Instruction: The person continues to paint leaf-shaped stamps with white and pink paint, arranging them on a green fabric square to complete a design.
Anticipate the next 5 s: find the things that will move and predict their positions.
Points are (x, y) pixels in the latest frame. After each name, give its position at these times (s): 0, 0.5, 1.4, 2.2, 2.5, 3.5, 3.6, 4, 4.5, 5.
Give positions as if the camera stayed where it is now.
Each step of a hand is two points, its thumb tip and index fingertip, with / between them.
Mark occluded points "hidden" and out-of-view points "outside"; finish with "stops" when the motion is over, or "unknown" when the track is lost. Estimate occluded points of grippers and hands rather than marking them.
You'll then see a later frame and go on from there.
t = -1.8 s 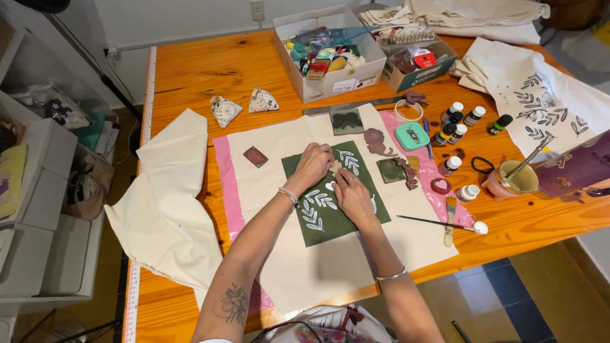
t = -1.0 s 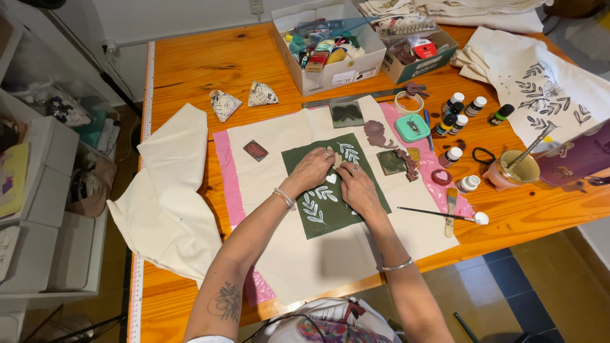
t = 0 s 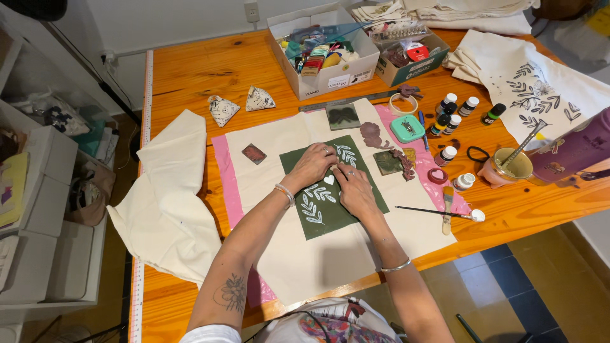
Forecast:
leaf-shaped stamp: (334, 165) (335, 165) (334, 166) (339, 165) (339, 166) (342, 168) (342, 166) (325, 126) (275, 129) (279, 134)
thin black paintbrush: (435, 212) (435, 212) (435, 212) (435, 212) (435, 212) (435, 212) (435, 212) (435, 212) (434, 210) (451, 193)
left hand: (336, 163)/(333, 164) (336, 162)/(335, 161) (328, 161)/(334, 164) (331, 171)/(335, 172) (333, 171)/(335, 172) (338, 173)/(342, 165) (337, 172)/(342, 163) (320, 128)/(320, 111) (263, 137)/(262, 127) (267, 140)/(267, 129)
right hand: (346, 184)/(334, 169) (346, 185)/(333, 170) (345, 183)/(334, 169) (357, 186)/(349, 176) (356, 184)/(349, 176) (374, 187)/(366, 178) (369, 189)/(361, 180) (390, 195)/(383, 184) (435, 212)/(425, 206) (449, 193)/(446, 189)

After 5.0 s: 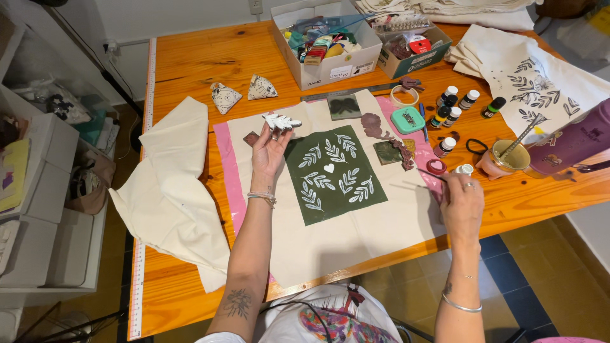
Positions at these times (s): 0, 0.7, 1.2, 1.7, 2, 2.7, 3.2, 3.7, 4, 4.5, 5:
leaf-shaped stamp: (280, 122) (283, 133) (327, 171) (333, 170) (349, 156) (352, 153) (313, 123) (296, 120) (285, 127) (296, 150) (296, 156)
thin black paintbrush: (448, 181) (421, 174) (422, 177) (489, 182) (524, 173) (505, 146) (533, 170) (523, 187) (540, 187) (505, 178) (498, 180)
left hand: (268, 127)/(269, 117) (271, 127)/(275, 123) (331, 180)/(334, 161) (333, 177)/(338, 159) (336, 155)/(342, 143) (337, 150)/(346, 138) (301, 124)/(306, 111) (284, 120)/(286, 107) (290, 129)/(293, 118) (290, 154)/(300, 146) (283, 159)/(299, 156)
right hand: (446, 182)/(443, 178) (419, 172)/(426, 171) (421, 175)/(427, 174) (488, 177)/(490, 184) (520, 166)/(519, 173) (484, 154)/(489, 154) (533, 165)/(533, 178) (530, 179)/(528, 188) (544, 181)/(543, 187) (510, 171)/(510, 178) (505, 174)/(504, 180)

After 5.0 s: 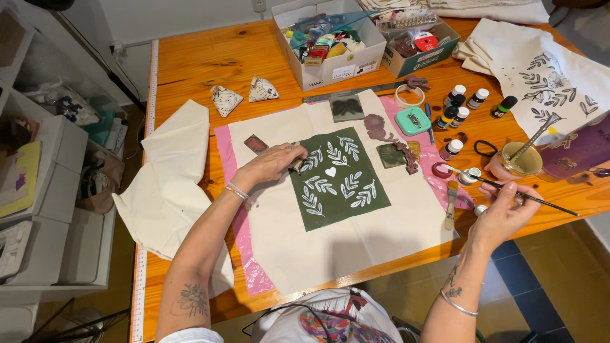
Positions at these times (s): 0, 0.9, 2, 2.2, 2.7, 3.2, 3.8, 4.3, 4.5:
leaf-shaped stamp: (297, 162) (336, 148) stops
thin black paintbrush: (509, 191) (414, 162) (403, 163) (410, 161) (403, 159) (401, 169) (397, 163) (411, 165) (408, 163)
left hand: (284, 165)/(300, 161) (319, 147)/(327, 131) (320, 151)/(330, 136) (320, 152)/(330, 137) (321, 153)/(331, 137) (319, 151)/(328, 136) stops
right hand: (517, 184)/(515, 190) (403, 156)/(405, 154) (386, 154)/(389, 156) (399, 154)/(402, 155) (388, 150)/(391, 153) (387, 160)/(392, 164) (380, 155)/(383, 160) (399, 155)/(401, 159) (397, 154)/(400, 158)

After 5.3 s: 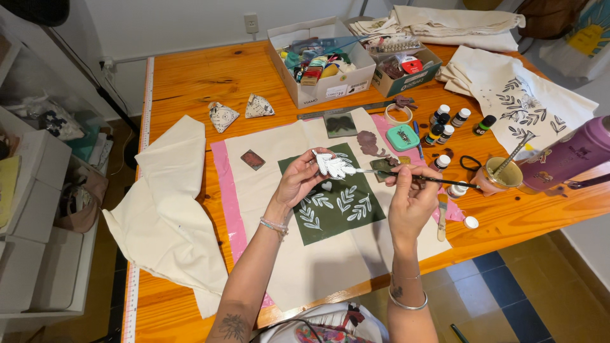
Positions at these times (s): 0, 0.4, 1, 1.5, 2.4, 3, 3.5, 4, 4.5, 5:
leaf-shaped stamp: (335, 166) (331, 163) (335, 166) (336, 168) (336, 167) (331, 164) (327, 162) (297, 164) (300, 176) (292, 168)
thin black paintbrush: (417, 178) (406, 174) (397, 171) (398, 170) (399, 174) (426, 206) (433, 223) stops
left hand: (318, 165)/(327, 150) (315, 163)/(323, 148) (320, 166)/(326, 149) (322, 166)/(327, 153) (322, 166)/(327, 154) (315, 163)/(318, 151) (313, 162)/(315, 149) (299, 172)/(302, 155) (292, 184)/(305, 169) (284, 153)/(284, 147)
right hand: (408, 168)/(411, 172) (394, 167)/(395, 171) (380, 163)/(382, 167) (382, 163)/(384, 167) (383, 166)/(383, 171) (426, 205)/(422, 198) (432, 223)/(428, 214) (386, 201)/(383, 190) (307, 187)/(310, 187) (304, 184)/(304, 186)

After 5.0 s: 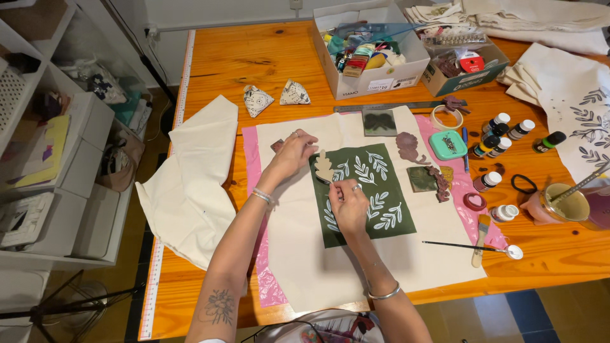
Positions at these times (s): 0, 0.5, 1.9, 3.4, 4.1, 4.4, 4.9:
leaf-shaped stamp: (323, 166) (321, 167) (322, 169) (323, 168) (341, 148) (349, 154) (376, 168)
thin black paintbrush: (466, 246) (466, 246) (466, 246) (466, 246) (466, 246) (467, 247) (473, 201)
left hand: (316, 149)/(317, 142) (328, 166)/(326, 154) (327, 165)/(327, 153) (329, 155)/(332, 151) (334, 141)/(340, 132) (342, 148)/(352, 132) (367, 160)/(382, 145)
right hand: (333, 185)/(333, 188) (329, 185)/(329, 189) (323, 183)/(329, 178) (320, 184)/(324, 177) (404, 197)/(401, 183) (464, 242)/(457, 239) (467, 201)/(472, 194)

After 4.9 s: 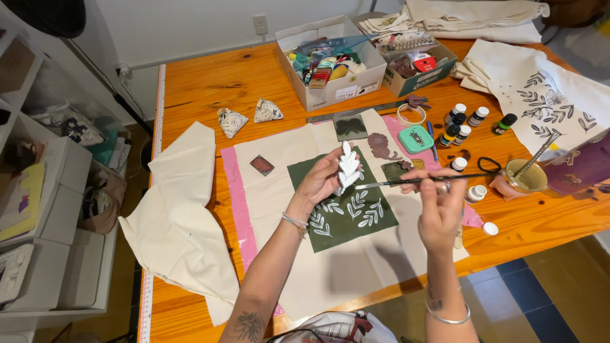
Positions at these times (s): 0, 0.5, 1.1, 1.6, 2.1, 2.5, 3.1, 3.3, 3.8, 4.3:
leaf-shaped stamp: (349, 167) (353, 170) (353, 169) (357, 173) (359, 176) (358, 177) (357, 174) (356, 174) (357, 177) (359, 183)
thin black paintbrush: (431, 179) (415, 164) (435, 161) (417, 153) (408, 148) (411, 150) (397, 169) (423, 160) (432, 151) (415, 153)
left hand: (339, 160)/(351, 145) (344, 164)/(358, 149) (344, 164)/(357, 149) (350, 166)/(363, 154) (351, 169)/(366, 157) (350, 169)/(365, 158) (349, 165)/(364, 154) (348, 166)/(362, 155) (348, 169)/(362, 159) (351, 173)/(365, 164)
right hand: (429, 181)/(433, 175) (411, 164)/(415, 158) (433, 160)/(439, 154) (411, 156)/(416, 148) (409, 147)/(411, 140) (404, 153)/(409, 146) (396, 169)/(401, 161) (417, 162)/(421, 153) (430, 151)/(436, 143) (416, 149)/(422, 141)

